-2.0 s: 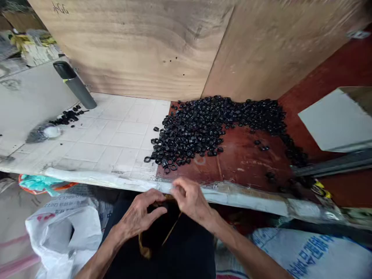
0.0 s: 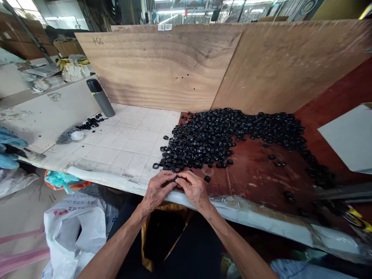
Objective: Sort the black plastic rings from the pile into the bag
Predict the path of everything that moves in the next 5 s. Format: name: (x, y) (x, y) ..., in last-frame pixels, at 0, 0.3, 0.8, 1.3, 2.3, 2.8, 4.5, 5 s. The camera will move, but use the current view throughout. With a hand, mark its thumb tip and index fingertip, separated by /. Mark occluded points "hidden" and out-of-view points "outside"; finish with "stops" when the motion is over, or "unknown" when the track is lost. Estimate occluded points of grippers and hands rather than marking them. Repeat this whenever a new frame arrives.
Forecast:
black plastic ring: hidden hidden hidden hidden (189, 173) (184, 173) (180, 179) (183, 174)
left hand: (175, 183)/(177, 176) (176, 182)/(179, 177) (174, 181)/(176, 174) (173, 181)/(176, 174) (179, 181)/(182, 177) (182, 176)/(182, 169) (181, 179)/(181, 175) (182, 178)/(183, 173)
right hand: (178, 178)/(176, 178) (176, 178)/(177, 182) (179, 180)/(176, 176) (179, 178)/(180, 189) (190, 176)/(188, 172) (189, 176)/(187, 172) (186, 177)/(183, 178) (186, 177)/(184, 175)

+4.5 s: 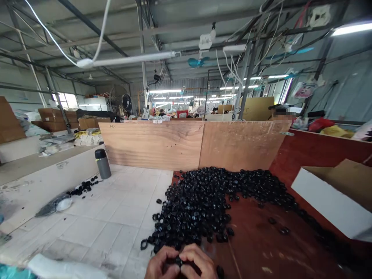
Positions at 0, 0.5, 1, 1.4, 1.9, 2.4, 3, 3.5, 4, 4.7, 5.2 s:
black plastic ring: (178, 262) (181, 252) (182, 254) (182, 256) (180, 273) outside outside hidden hidden hidden hidden
black plastic ring: hidden hidden hidden hidden hidden hidden hidden hidden (187, 257) (184, 267) (192, 260)
left hand: (179, 262)/(180, 255) (180, 260)/(181, 251) (182, 261)/(184, 252) (181, 260)/(183, 252) (180, 278)/(182, 269) outside outside (167, 250)/(169, 242) outside/(183, 266) (168, 269)/(177, 259) (180, 272)/(185, 255)
right hand: (185, 257)/(181, 260) (185, 258)/(182, 254) (186, 255)/(183, 241) (187, 251)/(192, 271) (185, 269)/outside outside outside (216, 263)/(213, 265) (195, 258)/(193, 257) (188, 276)/(184, 267) (193, 262)/(193, 257)

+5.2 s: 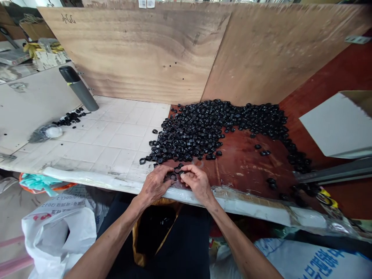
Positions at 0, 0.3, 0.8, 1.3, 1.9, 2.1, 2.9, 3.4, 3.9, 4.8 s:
black plastic ring: (180, 173) (174, 176) (173, 177) (173, 176) (171, 177) (170, 183) hidden hidden hidden hidden
left hand: (170, 179)/(175, 170) (171, 179)/(173, 171) (173, 180)/(174, 175) (171, 179)/(172, 174) (171, 181)/(171, 176) (168, 187)/(170, 184) (174, 172)/(178, 167) (176, 174)/(177, 167) (178, 173)/(180, 166) (179, 172)/(180, 168)
right hand: (182, 174)/(182, 171) (177, 178)/(175, 173) (175, 178)/(174, 176) (176, 177)/(172, 175) (177, 180)/(174, 179) (175, 185)/(173, 186) (184, 170)/(179, 167) (180, 170)/(178, 166) stops

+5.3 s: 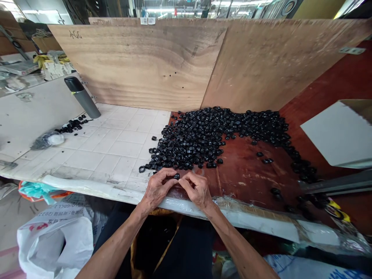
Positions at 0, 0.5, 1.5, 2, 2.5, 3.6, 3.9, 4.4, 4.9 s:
black plastic ring: (177, 177) (172, 194) hidden hidden hidden hidden hidden hidden hidden
black plastic ring: hidden hidden (186, 176) (168, 176) (167, 177) (166, 180) (166, 177) (164, 178) (163, 199)
left hand: (177, 180)/(177, 175) (167, 199)/(174, 194) (166, 178)/(166, 173) (165, 182)/(168, 175) (166, 183)/(169, 175) (167, 184)/(167, 177) (165, 183)/(166, 177) (164, 181)/(164, 176) (156, 208)/(164, 202)
right hand: (181, 179)/(183, 186) (172, 193)/(174, 198) (184, 177)/(181, 173) (172, 179)/(173, 179) (171, 179)/(169, 176) (169, 176)/(175, 187) (169, 179)/(167, 182) (167, 183)/(170, 186) (162, 198)/(165, 209)

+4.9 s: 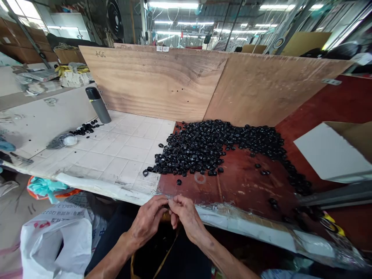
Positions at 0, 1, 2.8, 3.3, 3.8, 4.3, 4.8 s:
black plastic ring: hidden (178, 175) (168, 181) stops
left hand: (162, 208)/(170, 202) (168, 180)/(169, 174) (167, 183)/(168, 182) unknown
right hand: (168, 199)/(171, 210) (179, 178)/(178, 176) (173, 180)/(170, 181) unknown

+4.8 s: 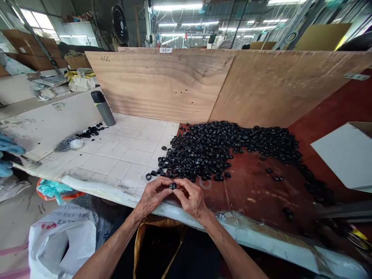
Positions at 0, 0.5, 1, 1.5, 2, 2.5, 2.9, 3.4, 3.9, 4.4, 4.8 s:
black plastic ring: (173, 186) (167, 213) (169, 225) (164, 227) hidden hidden hidden hidden hidden hidden hidden
black plastic ring: hidden hidden hidden hidden hidden (182, 184) (180, 182) (179, 183) (175, 187) stops
left hand: (172, 190)/(172, 186) (167, 219)/(168, 212) (160, 231)/(171, 226) (162, 234)/(166, 227) (154, 251)/(164, 248) (175, 189)/(176, 184) (174, 188)/(173, 182) (172, 191)/(173, 183) stops
right hand: (177, 190)/(174, 187) (171, 217)/(169, 217) (167, 214)/(170, 230) (167, 225)/(168, 233) (164, 225)/(167, 238) (182, 188)/(179, 186) (182, 184)/(180, 183) (179, 187)/(179, 181) (177, 189)/(174, 182) (177, 188)/(176, 189) (177, 187)/(177, 194)

